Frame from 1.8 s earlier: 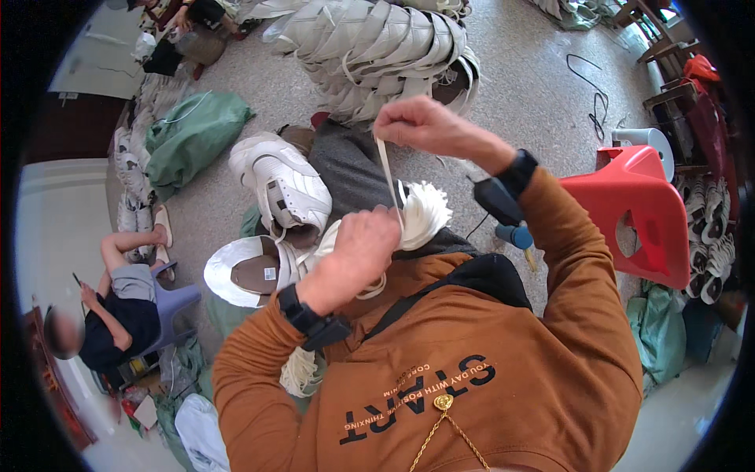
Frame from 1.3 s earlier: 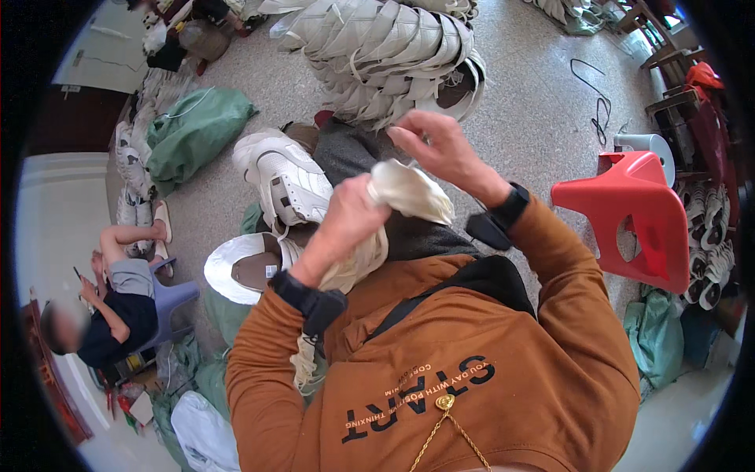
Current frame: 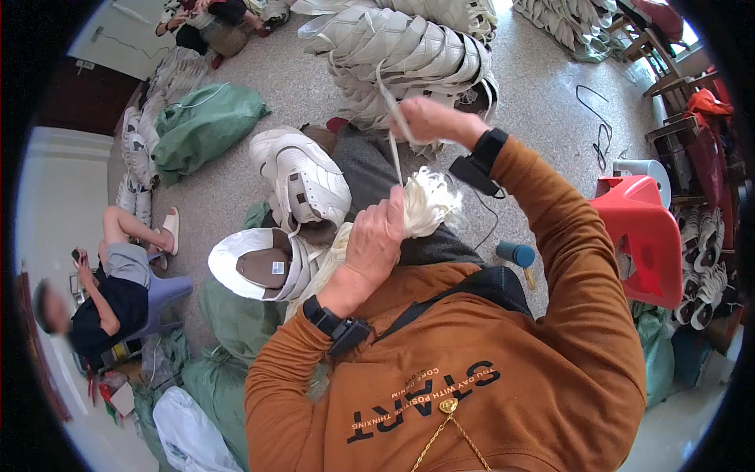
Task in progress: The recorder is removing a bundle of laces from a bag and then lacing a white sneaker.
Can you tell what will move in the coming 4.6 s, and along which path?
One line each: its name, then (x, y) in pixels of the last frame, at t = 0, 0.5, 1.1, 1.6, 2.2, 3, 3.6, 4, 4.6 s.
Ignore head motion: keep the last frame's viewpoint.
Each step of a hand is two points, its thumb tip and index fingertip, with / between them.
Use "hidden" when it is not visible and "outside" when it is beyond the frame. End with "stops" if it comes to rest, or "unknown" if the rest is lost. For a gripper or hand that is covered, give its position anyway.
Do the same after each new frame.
bundle of white shoelaces: (340, 250) (369, 242) (366, 239) (363, 240) (373, 250) (381, 251) (370, 244) stops
left hand: (391, 226)/(402, 198) (390, 191)/(393, 186) (377, 191)/(392, 192) (374, 189)/(394, 193) (397, 206)/(392, 194) (394, 211)/(387, 189) (381, 185)/(392, 185) (390, 188)/(400, 192) (384, 181)/(376, 181)
right hand: (388, 129)/(394, 128) (407, 204)/(402, 201) (396, 200)/(385, 198) (386, 207)/(379, 207) (440, 236)/(442, 233) (348, 125)/(355, 130) (398, 204)/(392, 199) (397, 207)/(387, 205) (440, 179)/(435, 186)

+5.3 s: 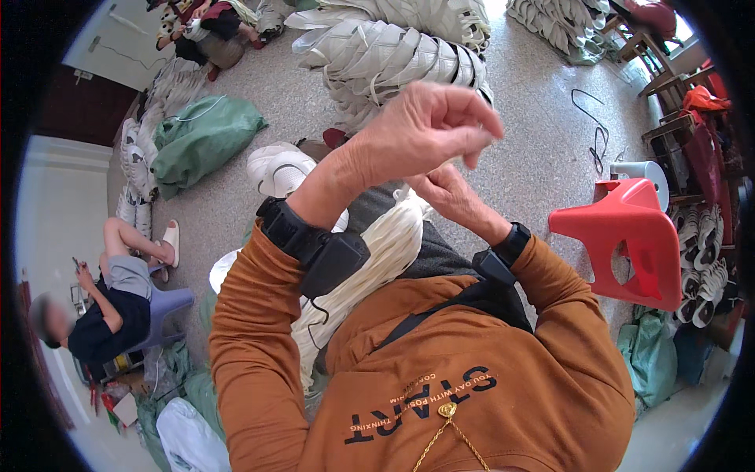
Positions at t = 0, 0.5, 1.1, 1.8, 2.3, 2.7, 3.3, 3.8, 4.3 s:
left hand: (482, 137)/(497, 129) (414, 193)/(412, 190) (429, 190)/(433, 197) (419, 194)/(424, 188) (387, 192)/(380, 206) (386, 168)/(390, 184) (379, 170)/(381, 190) (434, 205)/(432, 201) (423, 196)/(421, 198)
right hand: (407, 179)/(418, 192) (450, 154)/(448, 174) (436, 173)/(429, 180) (425, 198)/(422, 200) (452, 207)/(445, 211) (453, 205)/(448, 214) (461, 171)/(465, 189) (454, 181)/(438, 175) (448, 192)/(442, 189)

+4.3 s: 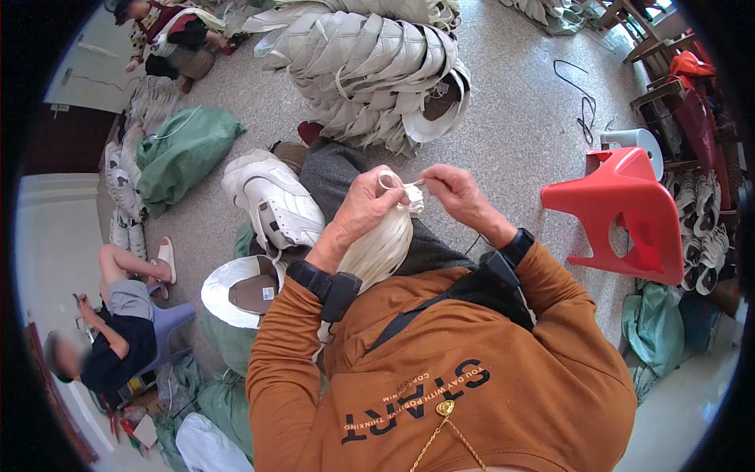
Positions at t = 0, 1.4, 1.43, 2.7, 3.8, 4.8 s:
bundle of white shoelaces: (375, 254) (380, 264) (380, 265) (342, 296) (291, 304) (291, 304)
single white shoelace: hidden hidden hidden hidden (283, 305) (373, 206)
left hand: (403, 189)/(401, 191) (397, 218)/(388, 212) (397, 220)/(387, 211) (347, 255)/(344, 246) (271, 315)/(265, 316) (308, 219)/(300, 223)
right hand: (429, 182)/(423, 179) (433, 196)/(423, 188) (434, 200)/(421, 191) (376, 237)/(366, 230) (294, 315)/(286, 309) (409, 108)/(400, 112)

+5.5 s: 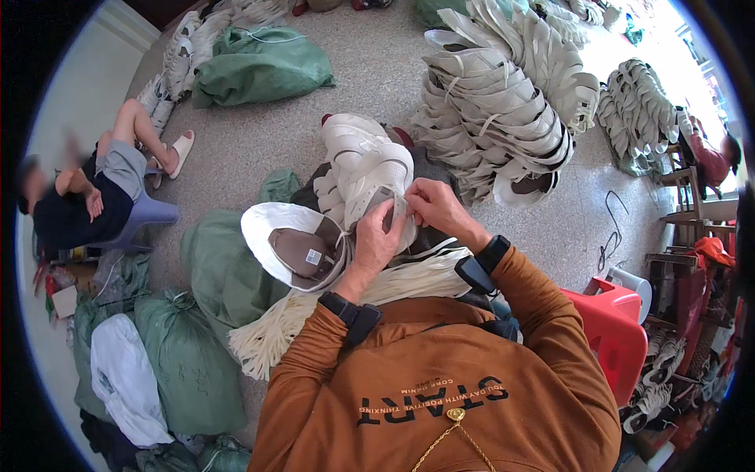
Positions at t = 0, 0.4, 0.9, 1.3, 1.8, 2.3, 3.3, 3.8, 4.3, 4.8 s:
white sneaker upper: (383, 198) (383, 195) (382, 192) (382, 190) (380, 188) (383, 184) (383, 189) (390, 191) (386, 185) (387, 183)
single white shoelace: (436, 248) (439, 247) (437, 246) (434, 248) (346, 199) (417, 186) (423, 188) (437, 191) (421, 182) (423, 180)
left hand: (404, 213)/(397, 198) (405, 214)/(401, 202) (397, 216)/(399, 210) (395, 202)/(394, 203) (327, 210)/(344, 214) (423, 227)/(426, 211) (412, 243)/(410, 258) (399, 231)/(397, 242) (392, 225)/(389, 225) (371, 176)/(368, 162)
right hand: (410, 198)/(410, 201) (408, 198)/(410, 195) (406, 201)/(411, 199) (403, 204)/(409, 196) (406, 206)/(404, 200) (474, 179)/(444, 161) (455, 216)/(447, 208) (490, 215)/(489, 209) (408, 222)/(406, 222) (409, 200)/(403, 198)

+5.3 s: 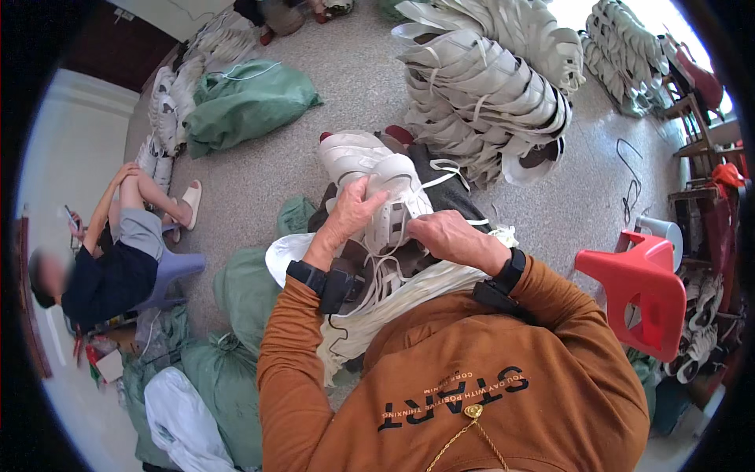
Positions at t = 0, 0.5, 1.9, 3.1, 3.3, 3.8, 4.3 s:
single white shoelace: (434, 182) (434, 179) (434, 180) (437, 182) (390, 214) (382, 215) (405, 148)
left hand: (388, 197)/(381, 183) (394, 217)/(401, 192) (394, 208)/(394, 194) (379, 195)/(389, 182) (369, 196)/(368, 187) (359, 205)/(363, 207) (342, 217)/(350, 215)
right hand: (419, 239)/(417, 235) (413, 232)/(415, 230) (410, 204)/(412, 205) (376, 199)/(371, 193) (360, 166)/(361, 162) (376, 193)/(371, 182) (437, 97)/(422, 91)

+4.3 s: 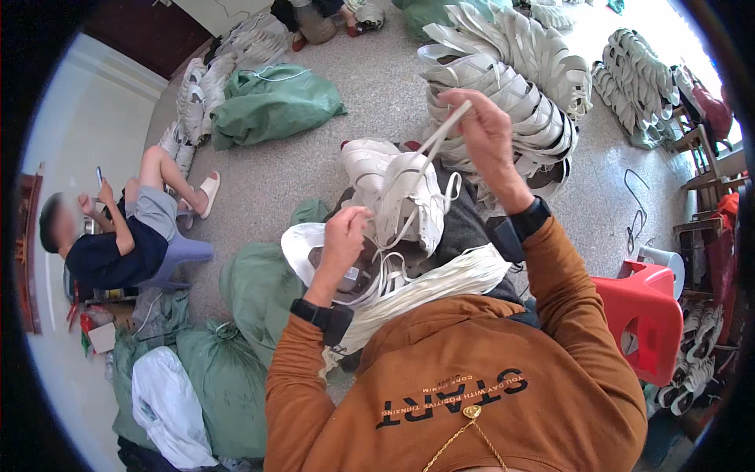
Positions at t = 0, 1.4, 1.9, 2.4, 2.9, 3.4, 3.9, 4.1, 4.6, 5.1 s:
single white shoelace: (425, 153) (431, 194) (436, 194) (434, 192) (418, 218) (426, 206) (422, 201) stops
left hand: (360, 212)/(366, 212) (393, 193)/(393, 193) (403, 208)/(400, 195) (391, 209)/(393, 196) (393, 206)/(389, 198) (403, 232)/(401, 222) (391, 255)/(392, 250) (377, 258)/(377, 254) (372, 254)/(378, 246) (393, 246)/(389, 230)
right hand: (457, 109)/(444, 103) (483, 202)/(478, 197) (419, 215)/(412, 209) (408, 209)/(409, 209) (445, 296)/(451, 295) (453, 228)/(445, 231) (394, 238)/(394, 234) (404, 235)/(402, 230) (392, 253)/(391, 250) (414, 252)/(409, 247)

